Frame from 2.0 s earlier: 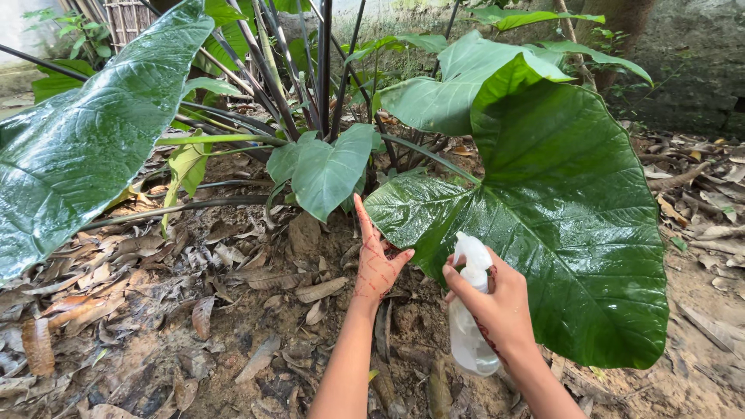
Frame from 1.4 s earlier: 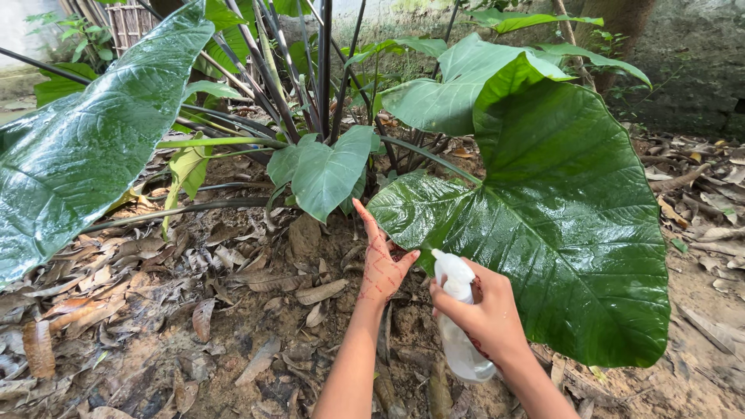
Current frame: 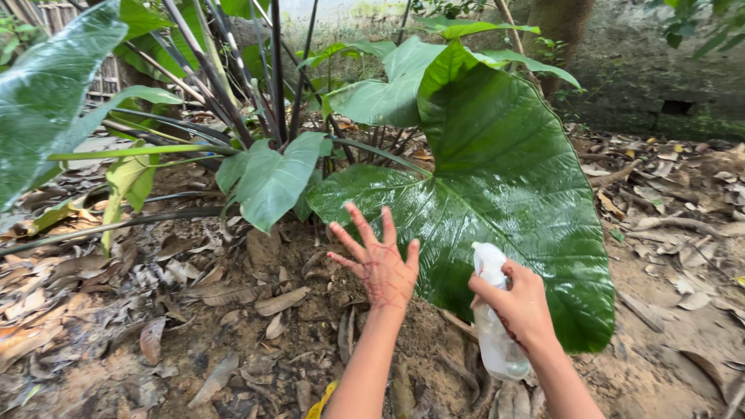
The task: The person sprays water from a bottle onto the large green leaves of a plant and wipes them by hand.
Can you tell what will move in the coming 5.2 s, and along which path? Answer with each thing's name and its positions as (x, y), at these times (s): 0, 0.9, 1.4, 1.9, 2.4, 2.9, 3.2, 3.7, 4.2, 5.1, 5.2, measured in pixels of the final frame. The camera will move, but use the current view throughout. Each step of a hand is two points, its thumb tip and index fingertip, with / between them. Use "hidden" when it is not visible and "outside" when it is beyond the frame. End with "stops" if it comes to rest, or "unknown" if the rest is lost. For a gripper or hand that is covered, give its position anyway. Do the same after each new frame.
clear spray bottle: (498, 314) (539, 322) (558, 307) (575, 318) (588, 335) (590, 331) (575, 314) (527, 322) (451, 343) (374, 347) (373, 350)
small heart-shaped leaf: (275, 182) (275, 182) (275, 182) (275, 182) (275, 182) (275, 182) (275, 182) (275, 182) (318, 199) (322, 288) (321, 286)
large glossy dark green leaf: (495, 204) (496, 202) (495, 196) (477, 200) (476, 198) (477, 195) (477, 197) (507, 214) stops
left hand: (416, 238)/(385, 206) (480, 272)/(456, 222) (498, 264)/(472, 212) (509, 265)/(492, 215) (514, 262)/(502, 214) (514, 267)/(501, 218) (506, 265)/(493, 219) (403, 216)/(368, 193) (314, 229)/(292, 244) (335, 328)/(325, 322) (330, 331)/(320, 325)
right hand: (476, 282)/(479, 276) (516, 291)/(517, 281) (546, 275)/(547, 265) (567, 281)/(566, 279) (571, 302)/(571, 299) (575, 297)/(574, 293) (557, 281)/(557, 267) (503, 287)/(504, 272) (421, 311)/(425, 280) (350, 317)/(356, 305) (351, 327)/(358, 307)

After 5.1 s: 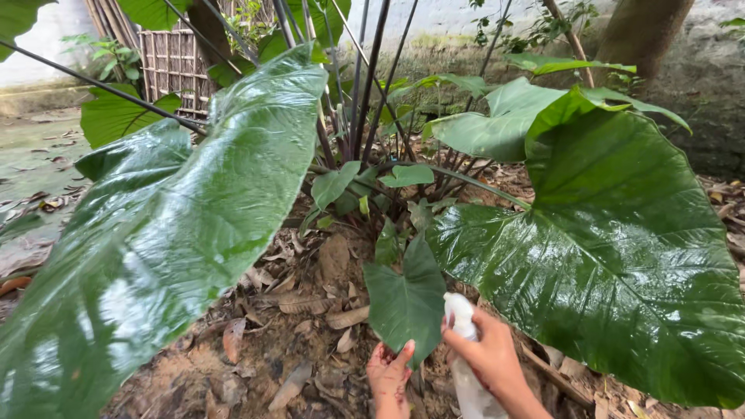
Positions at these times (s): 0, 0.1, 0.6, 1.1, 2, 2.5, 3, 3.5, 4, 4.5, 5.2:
clear spray bottle: (470, 363) (467, 367) (465, 389) (467, 399) (469, 402) (475, 389) (476, 389) (473, 382) (472, 374) (454, 375) (440, 393)
small heart-shaped leaf: (406, 300) (406, 298) (395, 293) (395, 283) (396, 283) (386, 289) (384, 299) (383, 301) (385, 305) stops
left hand: (410, 342)/(397, 336) (405, 345)/(392, 338) (391, 341)/(379, 327) (397, 343)/(383, 315) (401, 345)/(383, 312) (390, 339)/(368, 319) (383, 355)/(361, 327) (381, 357)/(360, 330) (383, 360)/(364, 332) (384, 362)/(365, 330) (387, 363)/(353, 323)
right hand: (446, 330)/(448, 319) (444, 340)/(447, 322) (439, 360)/(440, 349) (437, 371)/(437, 359) (439, 380)/(443, 369) (445, 363)/(449, 352) (447, 360)/(452, 345) (447, 348)/(453, 333) (450, 341)/(454, 333) (428, 348)/(431, 336) (411, 367)/(416, 361)

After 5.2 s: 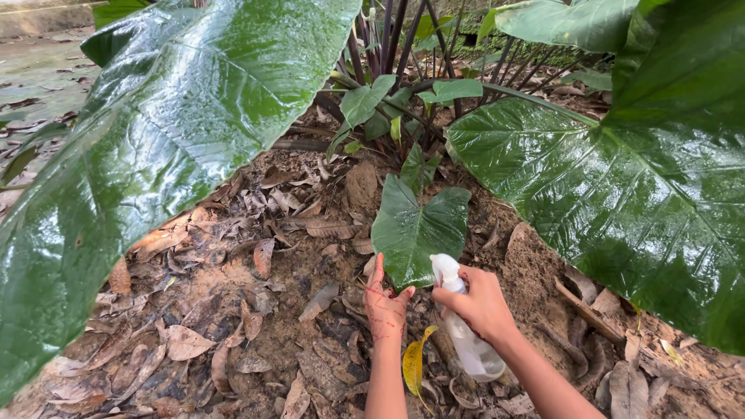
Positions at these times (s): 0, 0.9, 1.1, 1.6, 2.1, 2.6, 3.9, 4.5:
clear spray bottle: (466, 320) (486, 332) (497, 334) (475, 312) (456, 268) (456, 252) (459, 287) (477, 321)
left hand: (411, 291)/(380, 251) (412, 289)/(378, 252) (413, 288)/(378, 252) (418, 294)/(389, 254) (424, 297)/(398, 255) (425, 302)/(402, 260) (424, 300)/(402, 258) (422, 299)/(394, 257)
right hand: (438, 293)/(443, 289) (458, 308)/(462, 303) (469, 310)/(477, 306) (448, 289)/(447, 272) (433, 242)/(439, 233) (432, 226)/(439, 218) (425, 263)/(437, 260) (440, 302)/(445, 295)

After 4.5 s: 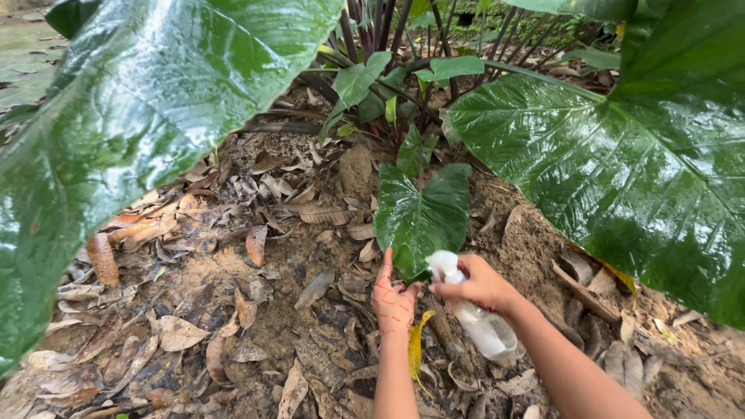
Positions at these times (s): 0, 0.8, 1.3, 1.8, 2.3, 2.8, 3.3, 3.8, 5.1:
clear spray bottle: (471, 308) (453, 311) (455, 320) (496, 329) (496, 328) (502, 316) (493, 315) (488, 318) (484, 290)
small heart-shaped leaf: (420, 218) (425, 220) (423, 221) (417, 224) (417, 223) (417, 226) (417, 230) (420, 230) (420, 235)
left hand: (416, 287)/(388, 246) (415, 284)/(362, 246) (412, 291)/(375, 240) (409, 290)/(390, 254) (410, 291)/(392, 256) (408, 291)/(392, 257) (409, 294)/(393, 260) (413, 298)/(395, 262) (411, 301)/(397, 266)
right hand: (434, 290)/(439, 283) (415, 282)/(423, 273) (419, 293)/(429, 286) (460, 310)/(468, 302) (461, 302)/(471, 296) (474, 283)/(487, 280) (466, 281)/(480, 279) (459, 288)/(468, 281) (462, 250)/(474, 248)

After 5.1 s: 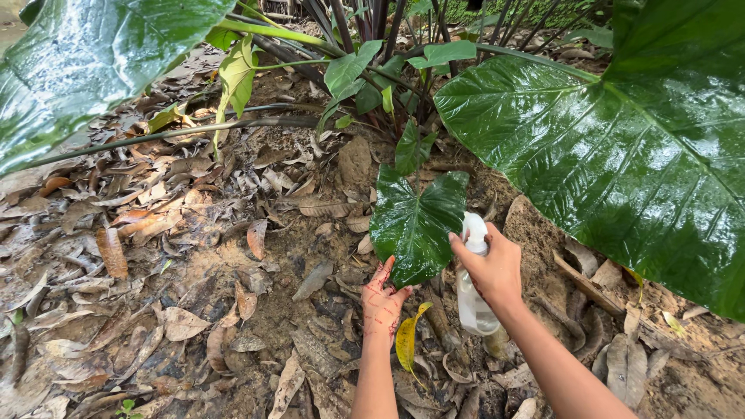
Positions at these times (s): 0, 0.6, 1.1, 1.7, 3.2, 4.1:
clear spray bottle: (476, 277) (483, 275) (483, 310) (466, 302) outside outside
small heart-shaped leaf: (416, 223) (416, 224) (415, 221) (413, 203) (407, 121) (407, 121)
left hand: (408, 289)/(395, 254) (408, 291)/(395, 256) (408, 288)/(392, 252) (409, 271)/(391, 242) (645, 30)/(613, 5) (532, 14)/(495, 19)
right hand: (454, 237)/(468, 235) (469, 239)/(479, 240) (452, 286)/(452, 277) (433, 274)/(436, 261) outside outside

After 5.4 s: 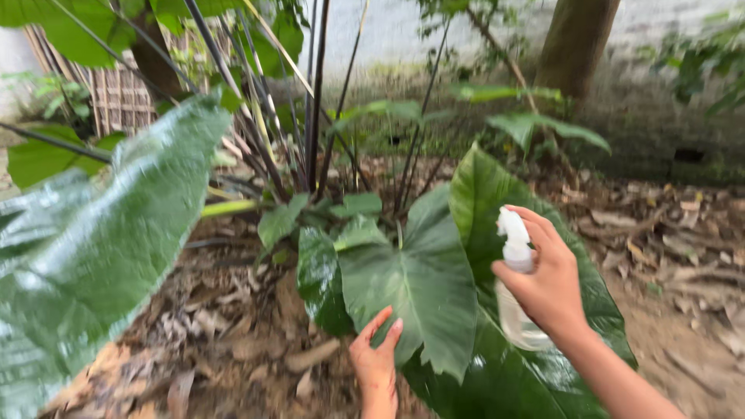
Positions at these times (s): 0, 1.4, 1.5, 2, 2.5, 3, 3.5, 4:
clear spray bottle: (520, 283) (467, 381) (466, 381) (459, 383) (455, 382) (450, 376) (452, 385) (452, 396)
medium pale green leaf with torn edge: (410, 283) (416, 294) stops
left hand: (401, 325)/(386, 307) (410, 354)/(358, 321) (411, 354)/(362, 320) (409, 354)/(365, 323) (406, 362)/(354, 322) stops
right hand: (500, 263)/(506, 221) (437, 339)/(440, 328) (437, 339)/(441, 330) (431, 343)/(436, 338) (427, 343)/(433, 338) (426, 340)/(431, 336) (425, 344)/(432, 342) (419, 355)/(423, 348)

